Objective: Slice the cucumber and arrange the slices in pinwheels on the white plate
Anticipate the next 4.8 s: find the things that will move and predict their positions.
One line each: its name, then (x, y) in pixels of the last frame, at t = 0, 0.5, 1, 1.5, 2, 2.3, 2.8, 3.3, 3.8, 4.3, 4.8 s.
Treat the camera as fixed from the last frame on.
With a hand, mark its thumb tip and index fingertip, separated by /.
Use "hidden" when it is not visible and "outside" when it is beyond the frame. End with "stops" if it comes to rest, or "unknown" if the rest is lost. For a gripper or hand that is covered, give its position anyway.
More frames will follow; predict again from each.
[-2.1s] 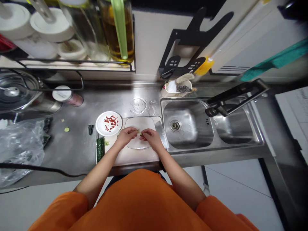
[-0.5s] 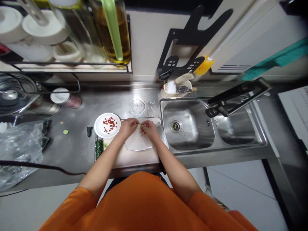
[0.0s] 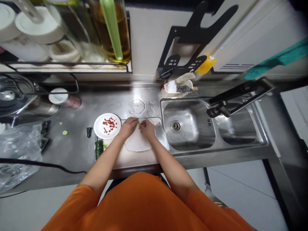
thin cucumber slice: hidden hidden hidden hidden hidden hidden hidden hidden (119, 139) (118, 139) (130, 142)
left hand: (136, 123)/(140, 122) (135, 127)/(139, 122) (137, 127)/(139, 123) (138, 124)/(139, 122) (137, 124)/(139, 121) (138, 123)/(139, 121) (137, 124)/(139, 121) (120, 135)/(121, 131) (118, 142)/(118, 137) (118, 142)/(117, 140) (130, 143)/(128, 142)
right hand: (142, 125)/(141, 124) (142, 125)/(141, 125) (141, 132)/(139, 127) (141, 131)/(139, 124) (141, 132)/(140, 125) (141, 133)/(139, 125) (141, 132)/(139, 125) (144, 137)/(143, 131) (143, 145)/(141, 140) (143, 146)/(141, 143) (133, 140)/(132, 139)

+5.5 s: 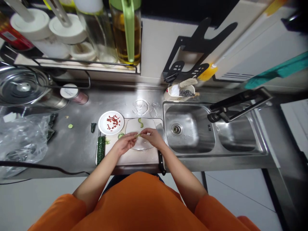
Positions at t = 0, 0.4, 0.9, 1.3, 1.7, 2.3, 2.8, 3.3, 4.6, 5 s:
thin cucumber slice: (138, 135) (141, 124) stops
left hand: (136, 136)/(137, 133) (137, 124)/(136, 123) (138, 123)/(137, 121) (138, 123)/(138, 122) (138, 123)/(138, 122) (138, 124)/(139, 124) (138, 124)/(139, 125) (137, 124)/(138, 124) (120, 138)/(120, 134) (119, 139)/(120, 138)
right hand: (141, 134)/(141, 135) (145, 122)/(144, 122) (145, 121)/(144, 121) (146, 121)/(144, 121) (145, 120)/(145, 122) (145, 121)/(145, 123) (144, 124)/(143, 123) (145, 125)/(144, 123) (142, 145)/(140, 144) (137, 145)/(135, 143)

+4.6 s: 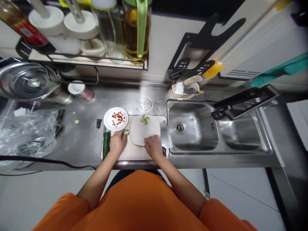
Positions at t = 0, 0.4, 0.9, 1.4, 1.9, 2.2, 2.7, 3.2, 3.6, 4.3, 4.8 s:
thin cucumber slice: (126, 132) (126, 132) (126, 133) (125, 132) (140, 134) (148, 134) (155, 131) stops
left hand: (125, 134)/(125, 130) (124, 135)/(125, 134) (124, 135)/(123, 133) (124, 135)/(123, 133) (138, 134)/(137, 133) (146, 134)/(146, 133) (152, 132)/(152, 129) (151, 130)/(152, 131) (151, 131)/(151, 129) (153, 137)/(155, 133) (152, 137)/(155, 133)
right hand: (146, 141)/(144, 140) (142, 141)/(139, 139) (130, 135)/(129, 134) (128, 134)/(128, 133) (143, 134)/(143, 134) (151, 134)/(152, 134) (158, 130)/(157, 130) (158, 128)/(157, 128) (160, 129)/(159, 128) (158, 135)/(158, 128) (159, 136)/(158, 128)

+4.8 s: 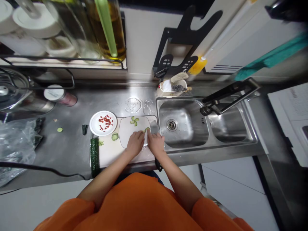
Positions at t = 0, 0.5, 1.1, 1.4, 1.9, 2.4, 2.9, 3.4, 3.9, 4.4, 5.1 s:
thin cucumber slice: hidden hidden (115, 136) (115, 136) (115, 137) (133, 139) (140, 138) (144, 134) (145, 131) stops
left hand: (143, 138)/(145, 133) (142, 138)/(145, 133) (112, 139)/(110, 136) (113, 139)/(112, 137) (114, 139)/(113, 140) (133, 139)/(131, 139) (138, 136)/(137, 136) (142, 134)/(141, 131) (143, 129)/(144, 128) stops
right hand: (149, 136)/(148, 129) (149, 136)/(148, 129) (140, 139)/(140, 141) (137, 141)/(137, 143) (134, 141)/(132, 141) (137, 138)/(136, 139) (142, 139)/(141, 140) (146, 137)/(146, 138) (150, 133)/(148, 133) stops

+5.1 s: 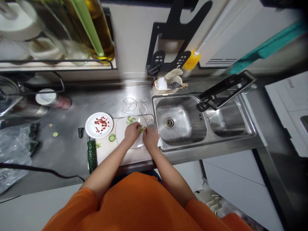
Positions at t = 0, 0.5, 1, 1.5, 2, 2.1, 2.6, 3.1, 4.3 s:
thin cucumber slice: hidden hidden hidden hidden (112, 137) (112, 137) (112, 137) (120, 141) (131, 141)
left hand: (140, 127)/(141, 127) (140, 127)/(140, 125) (140, 127)/(141, 128) (136, 127)/(137, 127) (109, 140)/(108, 138) (110, 140)/(109, 137) (111, 140)/(110, 138) (119, 142)/(116, 143) (129, 141)/(129, 140)
right hand: (146, 131)/(145, 132) (146, 132)/(144, 133) (145, 132)/(144, 134) (146, 133)/(144, 134) (142, 137)/(141, 138) (141, 138)/(140, 139) (139, 140)/(139, 142) (131, 142)/(128, 139) (135, 144)/(134, 142)

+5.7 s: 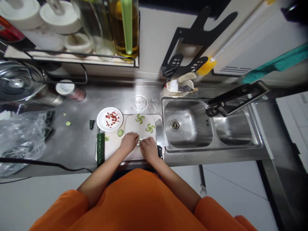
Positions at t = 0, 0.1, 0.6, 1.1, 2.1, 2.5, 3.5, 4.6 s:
thin cucumber slice: (120, 133) (120, 133) (120, 133) (120, 133) (120, 133) (120, 133) (136, 137) (139, 137)
left hand: (137, 137)/(137, 140) (137, 137)/(137, 140) (137, 137)/(138, 140) (123, 131)/(124, 130) (119, 135)/(118, 132) (119, 135)/(118, 136) (134, 133)/(135, 135) (137, 139)/(136, 138)
right hand: (141, 145)/(140, 145) (141, 144)/(140, 144) (142, 144)/(142, 145) (148, 140)/(146, 140) (152, 141)/(149, 140) (151, 140)/(149, 140) (139, 136)/(139, 137) (143, 135)/(142, 136)

